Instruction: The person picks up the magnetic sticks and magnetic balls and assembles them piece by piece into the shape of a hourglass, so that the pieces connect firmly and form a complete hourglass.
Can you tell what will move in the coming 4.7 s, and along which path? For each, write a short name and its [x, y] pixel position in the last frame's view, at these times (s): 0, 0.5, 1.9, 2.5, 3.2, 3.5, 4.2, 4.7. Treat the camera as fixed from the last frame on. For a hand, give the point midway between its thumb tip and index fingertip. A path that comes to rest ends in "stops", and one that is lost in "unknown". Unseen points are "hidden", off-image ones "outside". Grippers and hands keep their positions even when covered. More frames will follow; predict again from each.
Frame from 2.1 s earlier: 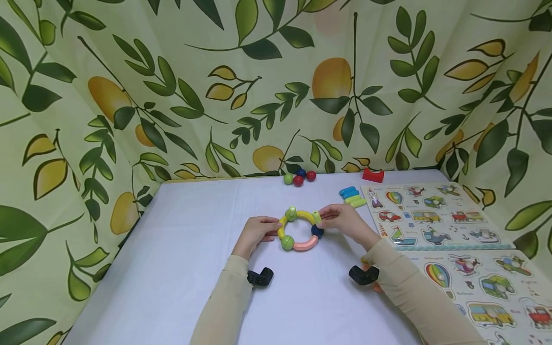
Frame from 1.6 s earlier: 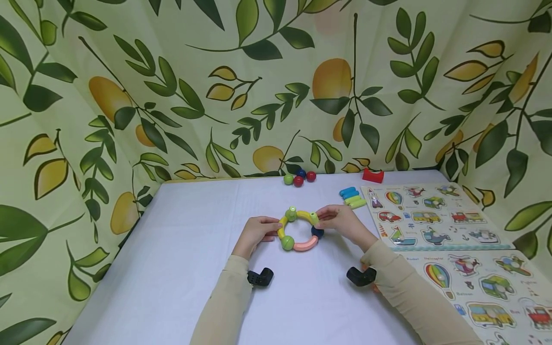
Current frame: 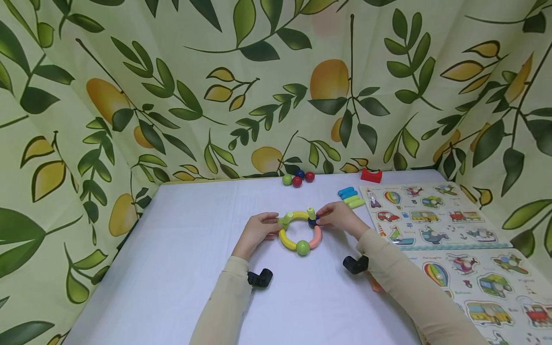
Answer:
light green magnetic stick: [357, 204] [357, 204] [352, 206] [336, 210] [306, 229] [305, 231] [311, 227] [311, 227]
left hand: [284, 222] [285, 225] [284, 225] [284, 225] [284, 225] [284, 225] [289, 225] [297, 223]
right hand: [320, 220] [321, 213] [356, 208] [339, 212] [309, 228] [307, 231] [312, 227] [310, 218]

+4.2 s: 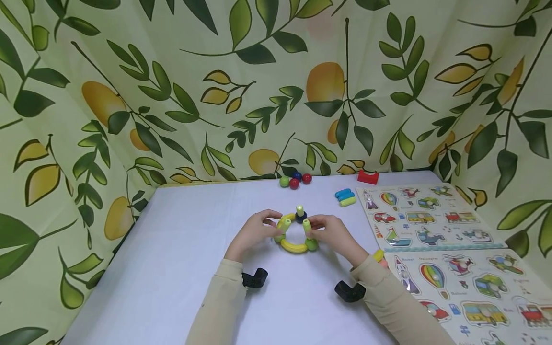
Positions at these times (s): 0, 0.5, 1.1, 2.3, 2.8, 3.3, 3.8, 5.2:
green magnetic ball: [285, 182] [285, 182] [285, 182] [285, 182] [285, 182] [285, 182] [285, 183] [278, 212]
left hand: [286, 227] [294, 225] [297, 220] [299, 223] [299, 223] [282, 199] [283, 181] [283, 212]

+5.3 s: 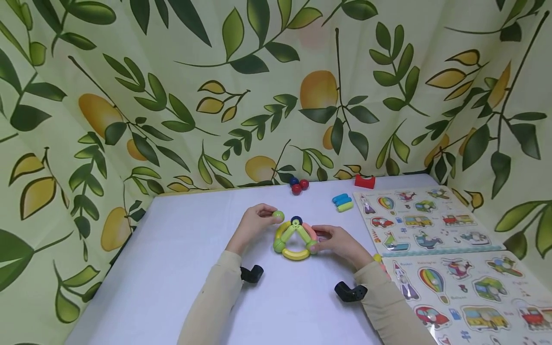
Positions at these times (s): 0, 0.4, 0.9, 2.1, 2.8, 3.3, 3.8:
green magnetic ball: [279, 217] [295, 216] stops
left hand: [282, 216] [298, 218] [298, 225] [286, 235] stops
right hand: [312, 240] [311, 239] [312, 240] [312, 240] [321, 229] [353, 204] [351, 205]

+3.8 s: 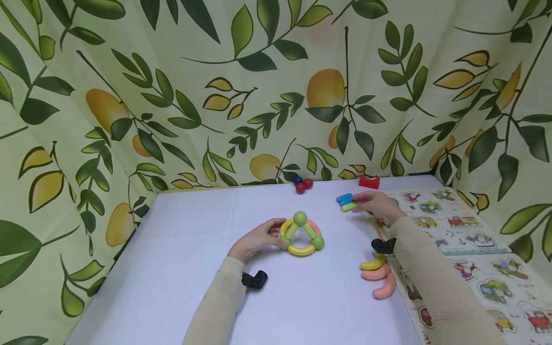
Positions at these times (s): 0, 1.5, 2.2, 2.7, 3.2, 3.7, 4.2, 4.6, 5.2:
light green magnetic stick: [348, 206] [303, 198] [294, 202] stops
blue magnetic stick: [347, 201] [347, 201] [347, 201] [347, 201] [347, 201] [347, 201] [345, 203] [343, 203] [331, 208]
right hand: [356, 204] [307, 200] [296, 202] [295, 203] [326, 190] [345, 193] [350, 198] [348, 201] [335, 211]

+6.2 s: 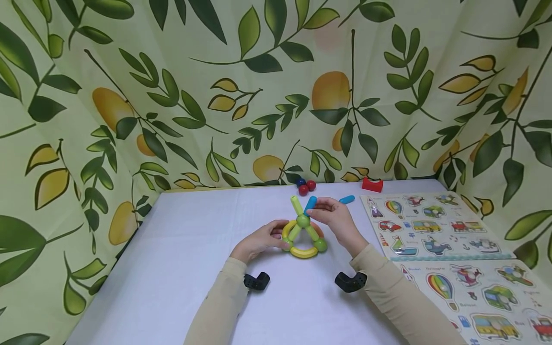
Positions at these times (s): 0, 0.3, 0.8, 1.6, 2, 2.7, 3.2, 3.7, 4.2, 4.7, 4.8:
red magnetic ball: [310, 186] [310, 186] [310, 186] [310, 186] [310, 185] [314, 193] [311, 183] [293, 187] [291, 190] stops
left hand: [292, 236] [293, 236] [293, 236] [293, 237] [293, 237] [293, 237] [289, 211] [301, 208] stops
right hand: [313, 207] [312, 213] [321, 204] [315, 182] [314, 185] [315, 192] [314, 181] [294, 185] [292, 190] [310, 174] [314, 175]

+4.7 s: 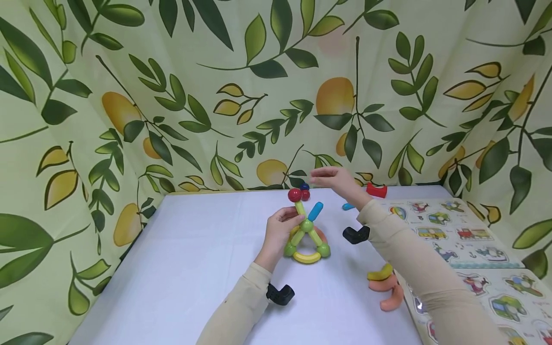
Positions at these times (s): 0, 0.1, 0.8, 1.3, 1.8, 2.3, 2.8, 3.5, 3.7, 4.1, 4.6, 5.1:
red magnetic ball: [305, 196] [305, 196] [304, 195] [307, 198] [325, 190] [325, 197] [319, 196] stops
right hand: [313, 178] [317, 179] [305, 193] [308, 200] [329, 187] [329, 195] [324, 194] [327, 196] [328, 195] [330, 194] [343, 239] [377, 276]

